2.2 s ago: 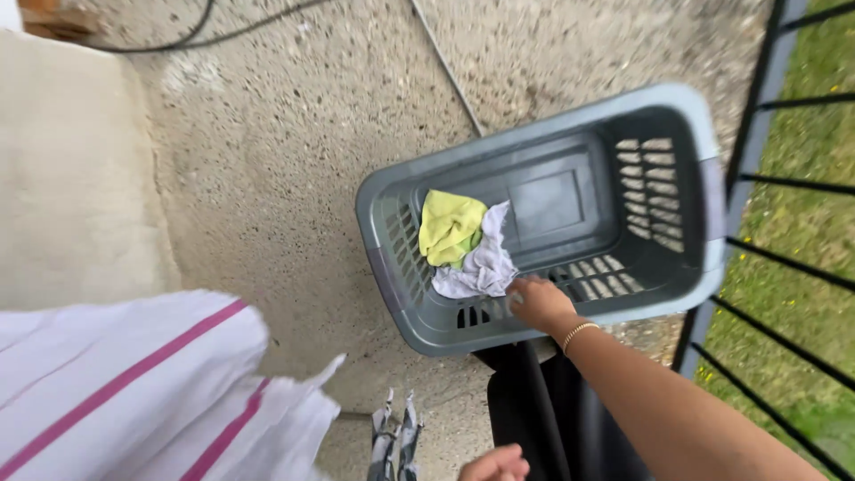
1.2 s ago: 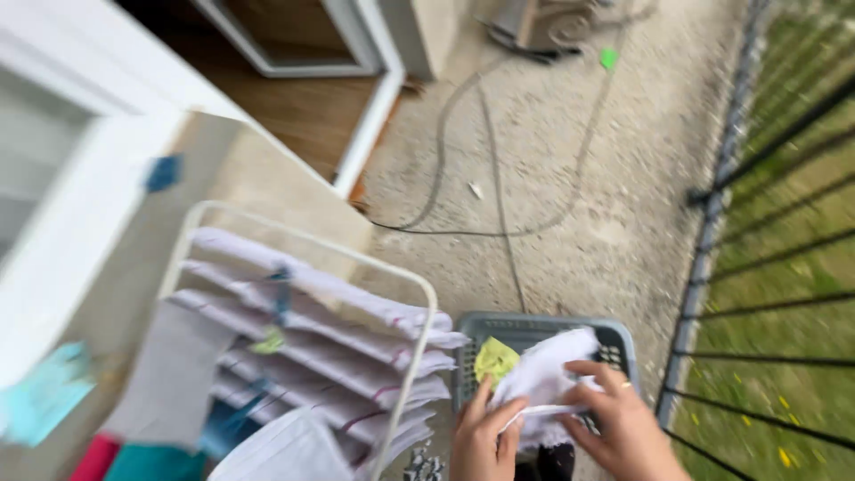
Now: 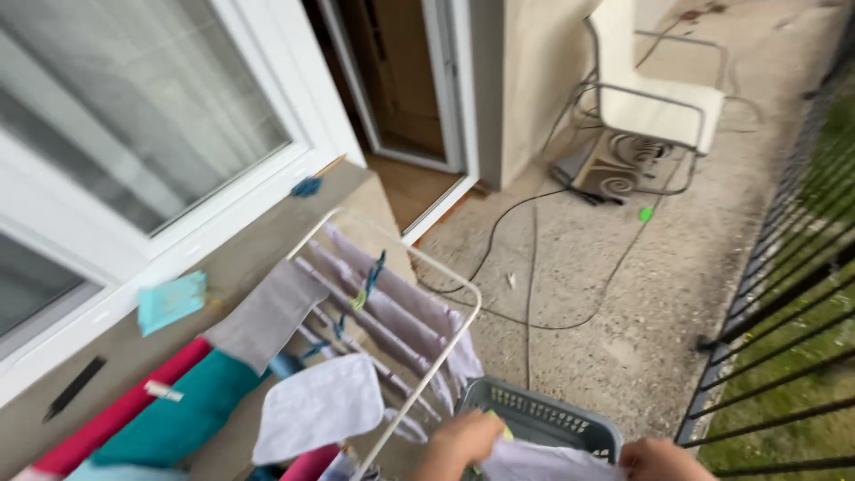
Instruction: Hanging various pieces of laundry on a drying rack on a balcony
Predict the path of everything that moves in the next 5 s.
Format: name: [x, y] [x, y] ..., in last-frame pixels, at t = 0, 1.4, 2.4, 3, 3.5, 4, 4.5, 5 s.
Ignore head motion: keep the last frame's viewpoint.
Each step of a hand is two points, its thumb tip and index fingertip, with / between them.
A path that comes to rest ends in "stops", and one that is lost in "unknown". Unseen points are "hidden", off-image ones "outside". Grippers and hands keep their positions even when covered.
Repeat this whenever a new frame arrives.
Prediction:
pale lavender cloth: [550, 464] outside outside outside [77, 462] stops
left hand: [494, 444]/[495, 444] outside outside outside outside outside [291, 388]/[299, 377] [502, 375]/[507, 375]
right hand: [637, 476]/[624, 478] outside [25, 436]/[20, 428] [38, 397]/[39, 397] [114, 456]/[131, 443] [131, 452]/[136, 452] [420, 349]/[414, 350] [566, 370]/[556, 375]

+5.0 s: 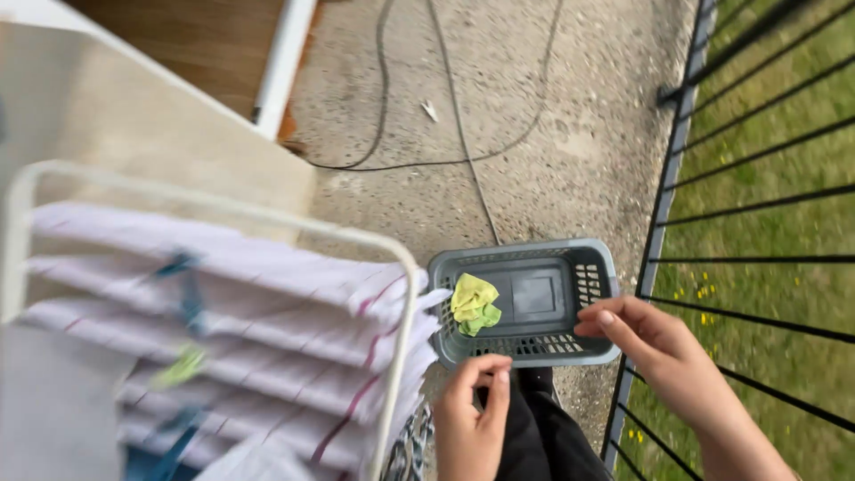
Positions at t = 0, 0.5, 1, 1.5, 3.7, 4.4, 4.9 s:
yellow cloth: [472, 295] [472, 295] [494, 289] [599, 270] outside outside outside
left hand: [501, 373]/[508, 363] [490, 307]/[485, 314] [492, 305]/[488, 302] [580, 321]/[592, 295] outside unknown
right hand: [602, 317]/[581, 322] [550, 294]/[540, 297] [558, 318]/[548, 319] [602, 332]/[611, 285] outside outside outside

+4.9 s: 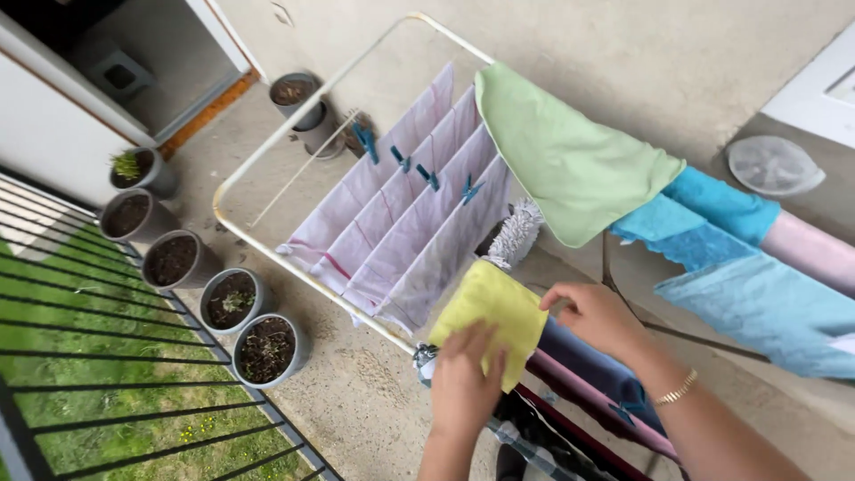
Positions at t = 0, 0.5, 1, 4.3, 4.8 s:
yellow cloth: [490, 315] [477, 326] [477, 326] hidden hidden
left hand: [503, 347]/[497, 322] [655, 322]/[641, 298] outside unknown
right hand: [564, 318]/[544, 315] [829, 405]/[793, 384] outside unknown

